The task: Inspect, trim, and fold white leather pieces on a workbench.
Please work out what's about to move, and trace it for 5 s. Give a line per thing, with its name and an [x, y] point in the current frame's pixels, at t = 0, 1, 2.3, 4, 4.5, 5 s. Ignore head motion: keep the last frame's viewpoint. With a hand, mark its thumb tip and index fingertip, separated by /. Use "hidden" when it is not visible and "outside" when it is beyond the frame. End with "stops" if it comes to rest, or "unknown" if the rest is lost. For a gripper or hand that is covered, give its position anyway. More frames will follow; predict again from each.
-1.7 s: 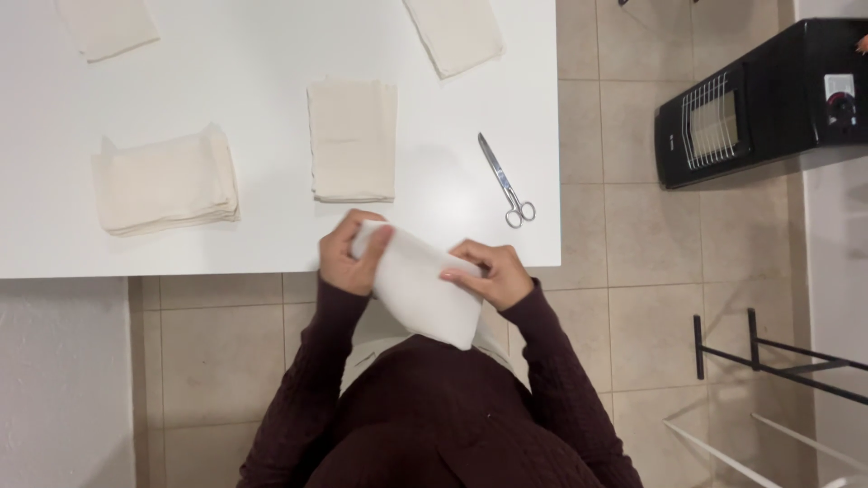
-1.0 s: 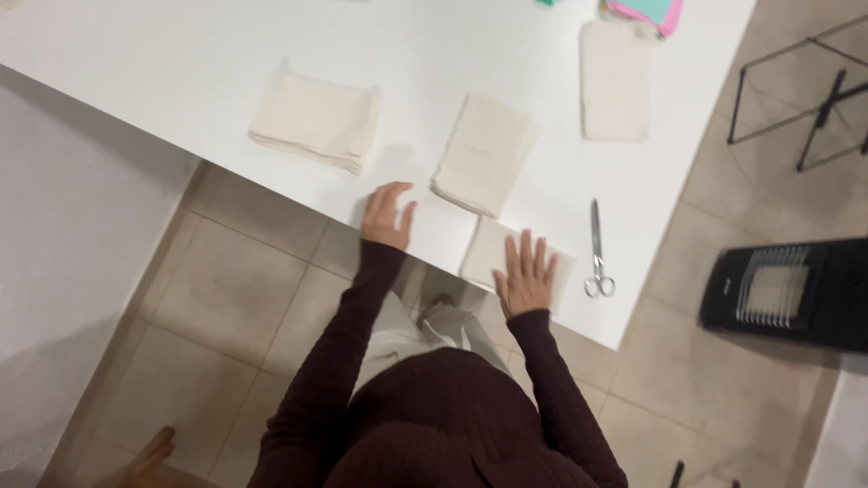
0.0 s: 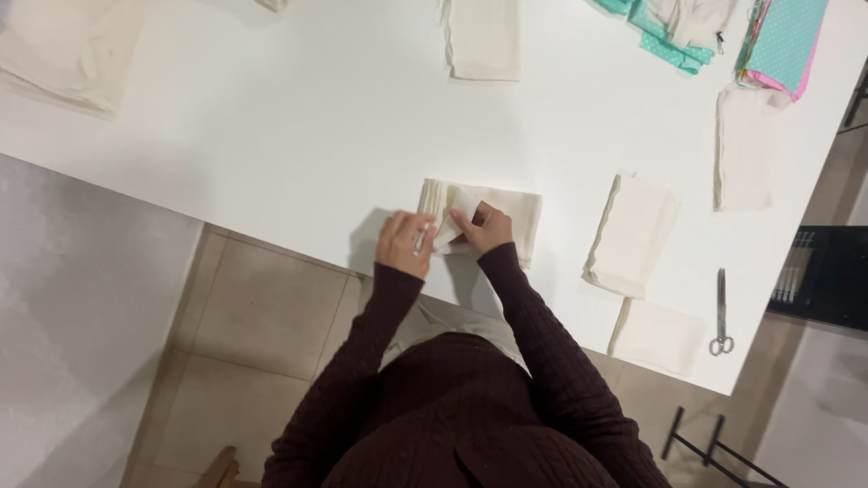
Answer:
thick stack of cream pieces: [480, 222] [475, 219] [483, 227] [200, 103] stops
left hand: [428, 227]/[431, 223] [440, 210]/[432, 210] [468, 247]/[486, 211] outside [425, 197]/[421, 160] [584, 341]/[607, 316]
right hand: [451, 213]/[462, 219] [453, 208]/[452, 224] [559, 215]/[553, 201] [542, 278]/[539, 259] [599, 321]/[653, 320] [658, 365]/[660, 351]

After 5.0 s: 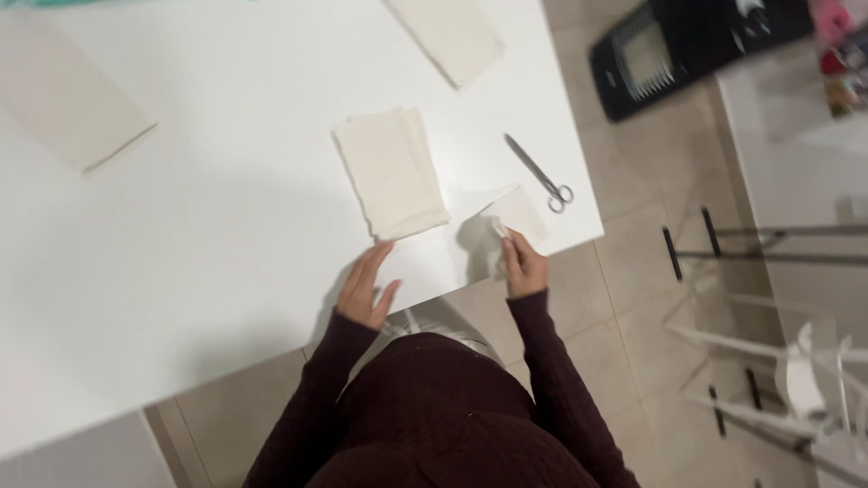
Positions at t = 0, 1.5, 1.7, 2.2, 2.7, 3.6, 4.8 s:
folded white piece: [513, 224] [263, 222] stops
metal scissors: [540, 175] [540, 175] [540, 175] [540, 175] [540, 175] [540, 175] [472, 232]
left hand: [396, 280]/[391, 246] [398, 247]/[393, 226] [399, 233]/[395, 229] [403, 233]/[402, 218] [395, 223]/[394, 220] [393, 230]/[391, 225] [386, 235]/[380, 240]
right hand: [506, 244]/[502, 230] [427, 203]/[429, 200] [427, 215]/[427, 213] [432, 191]/[437, 182] [426, 207]/[415, 206] [429, 224]/[425, 217] [483, 245]/[472, 248]

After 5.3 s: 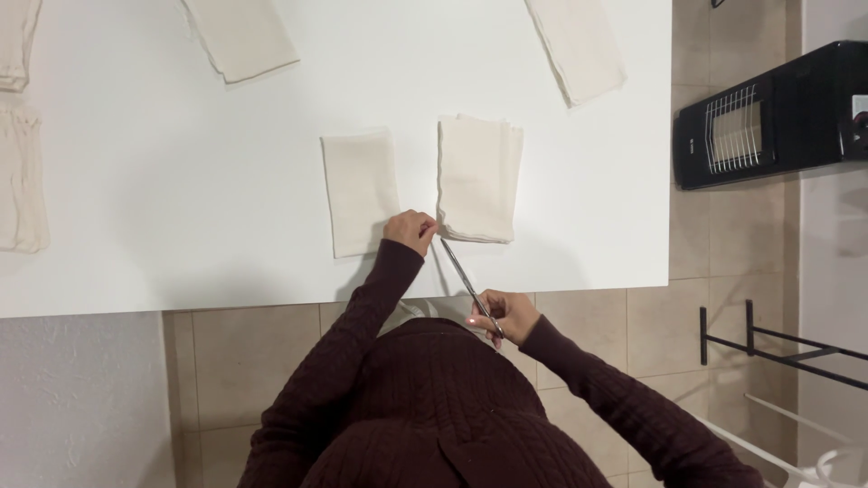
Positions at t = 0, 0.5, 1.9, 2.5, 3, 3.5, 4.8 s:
folded white piece: [361, 191] [361, 191] [361, 191] [350, 192] [338, 197] [302, 196] [302, 196]
metal scissors: [471, 290] [470, 271] [502, 270] [575, 186] stops
left hand: [434, 228]/[431, 230] [437, 233]/[434, 234] [315, 326]/[307, 329] [385, 233]/[386, 199] [379, 242]/[371, 204] [406, 276]/[416, 264] [505, 283]/[499, 279]
right hand: [470, 323]/[478, 319] [464, 294]/[477, 298] [492, 286]/[499, 269] [558, 233]/[562, 208] [456, 279]/[454, 272] [452, 276]/[451, 266] [486, 252]/[499, 242]

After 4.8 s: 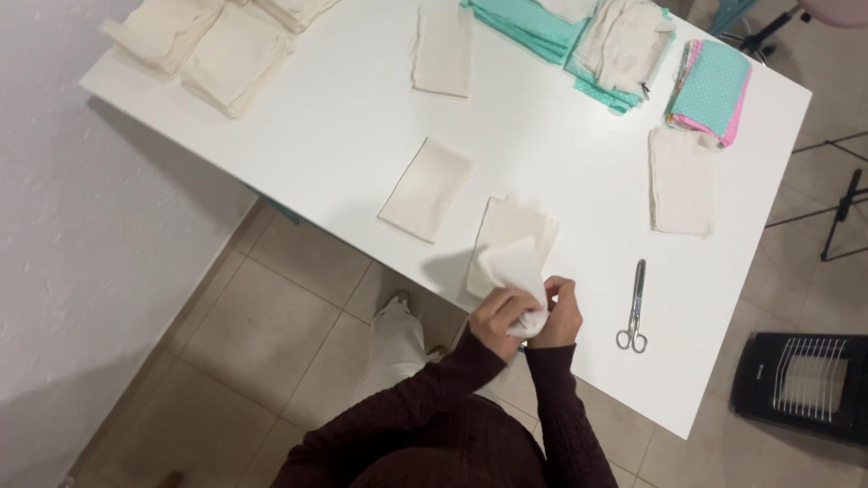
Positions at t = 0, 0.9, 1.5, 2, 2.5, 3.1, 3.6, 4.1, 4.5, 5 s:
folded white piece: [517, 282] [403, 291] [302, 251] [267, 251] [341, 262] [329, 279] [352, 276] [345, 275] [343, 276] [363, 274]
left hand: [538, 315]/[535, 308] [391, 306]/[384, 302] [304, 221]/[287, 216] [248, 203]/[251, 207] [316, 274]/[313, 266] [306, 243]/[319, 261] [311, 253]/[349, 261] [305, 263]/[336, 257] [306, 249]/[339, 253] [344, 241]/[349, 218]
right hand: [530, 294]/[547, 286] [412, 267]/[428, 259] [311, 255]/[320, 253] [262, 256]/[284, 282] [373, 231]/[386, 232] [354, 294]/[331, 269] [416, 260]/[337, 269] [403, 242]/[386, 304] [393, 285]/[366, 290] [409, 276]/[359, 258]

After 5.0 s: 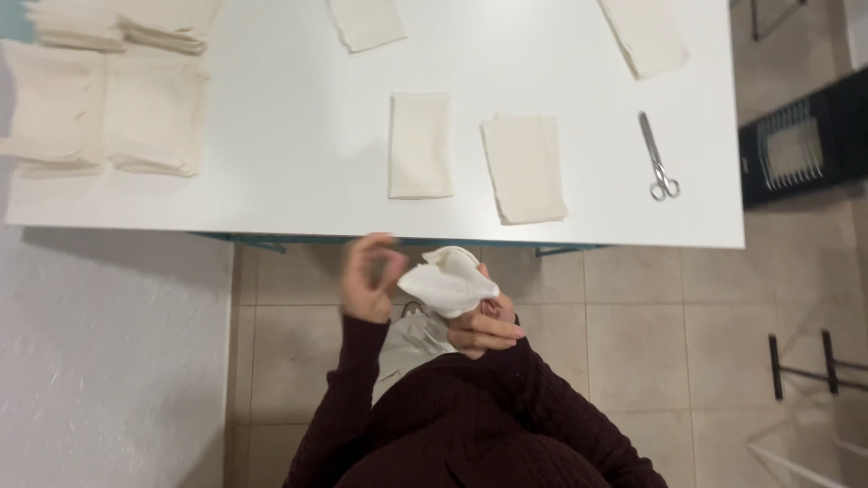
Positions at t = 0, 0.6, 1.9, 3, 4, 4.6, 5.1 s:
folded white piece: [449, 283] [581, 278] [663, 293] [686, 290] [649, 290] [601, 251] [572, 195]
left hand: [403, 261]/[389, 237] [470, 253]/[462, 293] [675, 284]/[664, 277] [642, 246]/[631, 241] [646, 230]/[645, 227] [625, 191]/[628, 186] [534, 172]/[548, 173]
right hand: [486, 260]/[444, 273] [619, 286]/[606, 267] [660, 290]/[669, 273] [779, 289]/[735, 312] [689, 298]/[699, 301] [622, 262]/[622, 256] [550, 249]/[554, 227]

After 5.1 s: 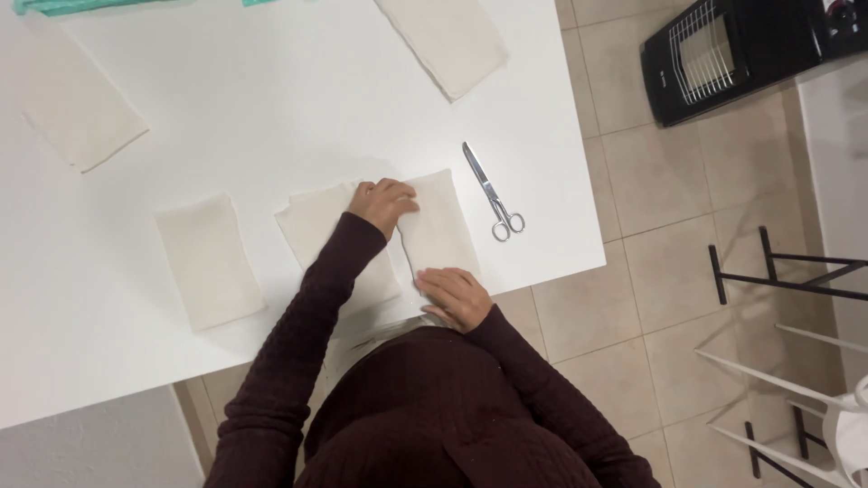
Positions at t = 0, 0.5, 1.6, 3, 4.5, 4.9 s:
metal scissors: [492, 195] [492, 195] [485, 188] [483, 177] stops
folded white piece: [437, 236] [450, 246] [468, 279] [473, 257] [483, 243] [483, 243]
folded white piece: hidden hidden hidden hidden [353, 267] [430, 305]
left hand: [396, 214]/[411, 212] [407, 238]/[422, 233] [455, 285]/[448, 270] [403, 292]/[409, 277] [362, 286]/[345, 282] [418, 301]/[408, 293]
right hand: [419, 304]/[416, 283] [442, 307]/[439, 304] [485, 206]/[483, 203] [482, 286]/[495, 246] [368, 244]/[383, 252] [442, 300]/[451, 314]

